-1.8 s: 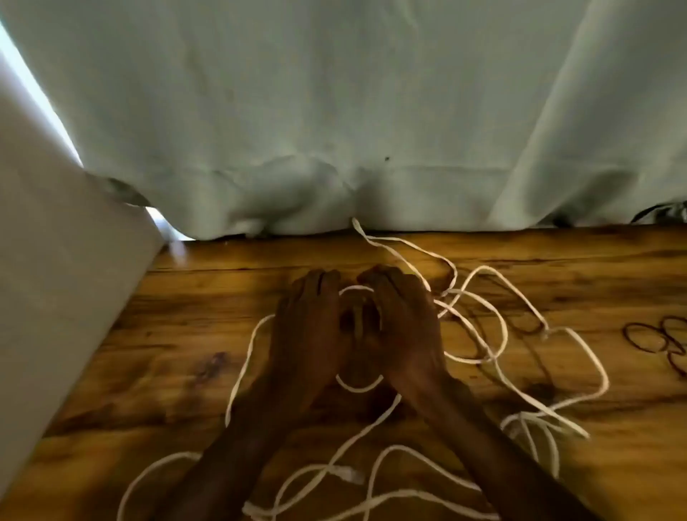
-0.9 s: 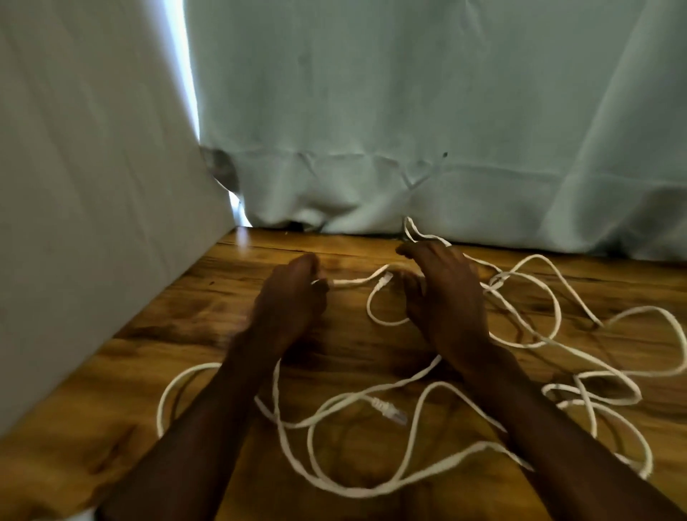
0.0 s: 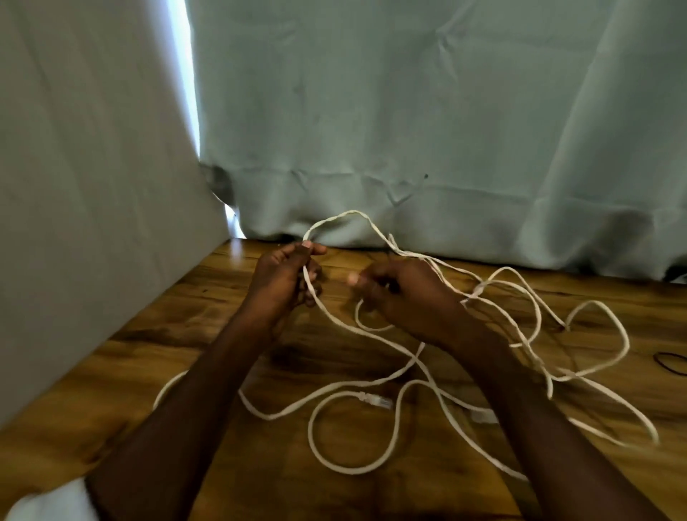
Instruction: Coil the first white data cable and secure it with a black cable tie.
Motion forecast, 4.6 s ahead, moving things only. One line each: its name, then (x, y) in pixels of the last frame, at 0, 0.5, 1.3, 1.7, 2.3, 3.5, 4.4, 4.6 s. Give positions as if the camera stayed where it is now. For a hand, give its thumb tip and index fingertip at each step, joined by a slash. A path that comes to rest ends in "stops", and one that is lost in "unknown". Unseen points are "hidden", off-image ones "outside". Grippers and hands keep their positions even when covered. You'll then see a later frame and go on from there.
white data cable (first): (327, 220) (379, 236) (357, 186) (344, 266) (374, 294) (317, 298) (351, 248) (341, 245)
left hand: (310, 244)/(326, 254) (344, 229)/(399, 283) (358, 290)/(364, 284) (371, 295)/(381, 311) (355, 265)/(362, 273) (318, 226)/(336, 248) (340, 250)/(349, 261) (321, 234)/(324, 243)
right hand: (348, 273)/(356, 292) (379, 195)/(380, 206) (473, 192)/(507, 177) (366, 266)/(343, 253) (362, 273)/(346, 247) (320, 299)/(311, 286) (374, 242)/(368, 254) (364, 255)/(362, 274)

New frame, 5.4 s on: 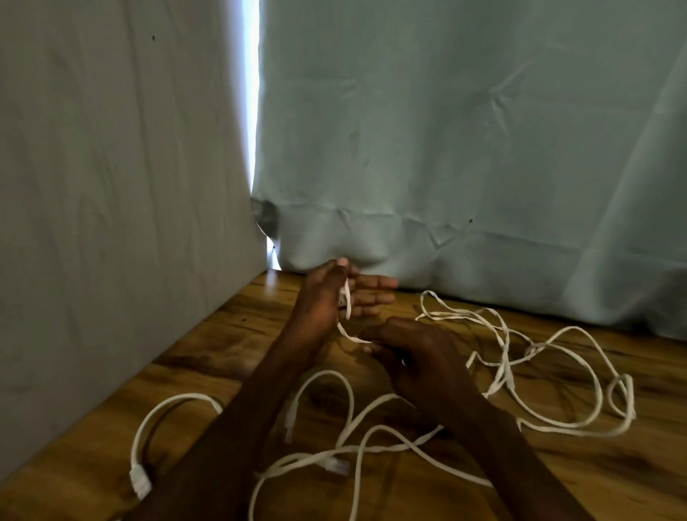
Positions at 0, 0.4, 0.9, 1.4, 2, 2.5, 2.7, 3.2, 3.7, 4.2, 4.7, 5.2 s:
white data cable (first): (348, 303) (377, 333) (366, 287) (336, 289) (391, 335) (392, 303) (404, 310) (379, 289) (317, 287) (386, 350) (357, 315) (334, 318)
left hand: (346, 260)/(361, 277) (396, 302)/(395, 337) (343, 261)/(346, 273) (322, 248)/(345, 266) (392, 298)/(386, 327) (373, 272)/(376, 306) (386, 282)/(392, 319) (357, 270)/(353, 282) (306, 253)/(324, 267) (393, 305)/(384, 341) (342, 283)/(342, 300) (319, 294)/(314, 304)
right hand: (366, 346)/(357, 330) (409, 310)/(409, 303) (406, 316)/(408, 325) (360, 361)/(358, 366) (414, 302)/(411, 300) (391, 313)/(382, 314) (399, 323)/(393, 328) (403, 310)/(407, 330) (368, 368)/(350, 360) (403, 320)/(408, 313) (423, 304)/(403, 304) (429, 283)/(412, 277)

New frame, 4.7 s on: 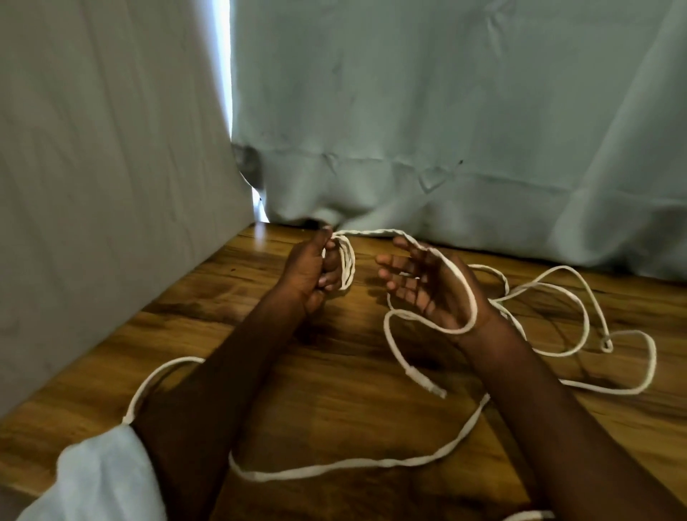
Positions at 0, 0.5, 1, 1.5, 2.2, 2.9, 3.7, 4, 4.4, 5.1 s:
white data cable (first): (346, 260) (323, 265) (310, 249) (351, 281) (384, 281) (386, 266) (324, 231) (350, 251) (370, 283) (374, 266)
left hand: (330, 229)/(330, 245) (307, 241)/(302, 251) (291, 220)/(301, 223) (348, 227)/(359, 254) (385, 242)/(378, 271) (384, 239)/(389, 257) (309, 207)/(312, 214) (344, 215)/(357, 236) (380, 240)/(378, 275) (372, 228)/(381, 250)
right hand: (410, 246)/(390, 246) (416, 222)/(399, 218) (364, 299)/(357, 295) (360, 281)/(345, 270) (407, 236)/(412, 250) (396, 270)/(384, 234) (357, 273)/(362, 273) (340, 295)/(337, 298) (377, 262)/(378, 256) (393, 238)/(380, 250)

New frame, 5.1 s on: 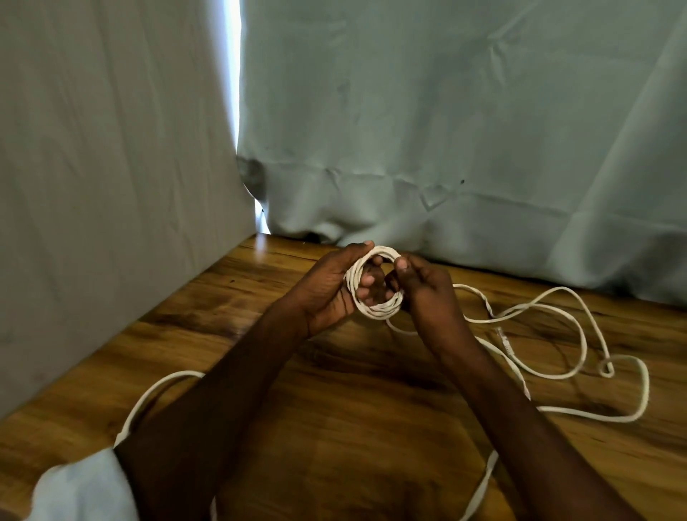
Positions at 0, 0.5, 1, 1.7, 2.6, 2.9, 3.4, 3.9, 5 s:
white data cable (first): (375, 283) (387, 281) (395, 284) (388, 280) (415, 291) (416, 290) (403, 289) (424, 286) outside
white data cable (second): (488, 471) (488, 471) (488, 471) (488, 471) outside (418, 463) (403, 375) (441, 348) (441, 348)
white data cable (third): (608, 367) (608, 367) (608, 367) (608, 367) (621, 373) (597, 350) (565, 302) (584, 331) (584, 331)
left hand: (374, 244)/(382, 267) (384, 250)/(386, 257) (386, 252)/(366, 260) (376, 252)/(370, 250) (403, 255)/(392, 255) (405, 254)/(396, 253) (393, 256)/(385, 255) (415, 250)/(402, 249) outside
right hand: (394, 254)/(381, 266) (409, 253)/(396, 262) (418, 247)/(400, 248) (415, 251)/(397, 244) (441, 411)/(437, 379) (413, 332)/(417, 337) (440, 283)/(445, 300) (476, 291)/(478, 269) outside

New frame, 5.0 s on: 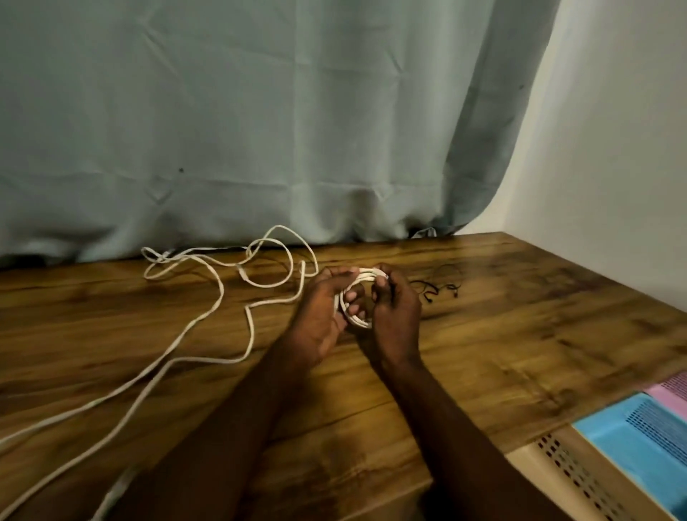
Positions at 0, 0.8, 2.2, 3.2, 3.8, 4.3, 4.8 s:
white data cable (first): (361, 297) (337, 303) (208, 250) (194, 260) (208, 254) (185, 258) (231, 257)
black cable tie: hidden (420, 288) (218, 259) (231, 251) (215, 264) (203, 267) (224, 272)
left hand: (358, 275)/(358, 276) (326, 276)/(314, 281) (190, 240)/(187, 244) (173, 238)/(170, 244) (194, 248)/(192, 253) (151, 241)/(155, 247) (216, 241)/(227, 251)
right hand: (376, 277)/(366, 270) (407, 295)/(419, 299) (204, 272)/(213, 272) (229, 260)/(216, 267) (211, 285)/(202, 277) (217, 280)/(204, 277) (227, 271)/(229, 269)

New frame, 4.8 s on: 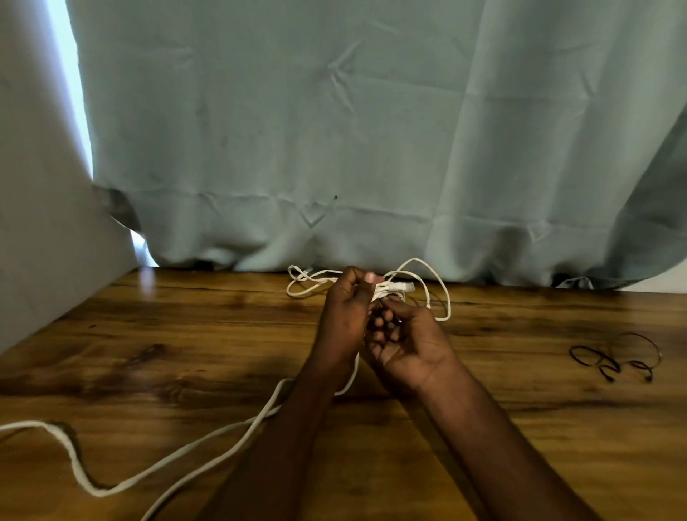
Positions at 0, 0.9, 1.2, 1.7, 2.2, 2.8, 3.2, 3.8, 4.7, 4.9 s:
white data cable (first): (384, 292) (355, 284) (339, 301) (325, 300) (319, 309) (311, 303) (298, 305) (325, 324) stops
black cable tie: (378, 307) (323, 250) (304, 255) (326, 265) (324, 279) (315, 270) (313, 278) (351, 284) (339, 288) (339, 292)
left hand: (373, 274)/(380, 285) (339, 261)/(351, 271) (318, 262)/(332, 268) (311, 259)/(322, 258) (315, 265)/(325, 270) (297, 262)/(306, 265) (282, 263)/(297, 272) (338, 279)/(348, 276) (338, 277)/(347, 282) (338, 279)/(345, 287)
right hand: (377, 306)/(384, 305) (355, 302)/(341, 299) (362, 290)/(354, 285) (368, 282)/(360, 276) (321, 248)/(335, 241) (338, 273)/(334, 269) (333, 262)/(329, 260) (359, 262)/(355, 260) (354, 266)/(350, 267) (354, 267)/(350, 268)

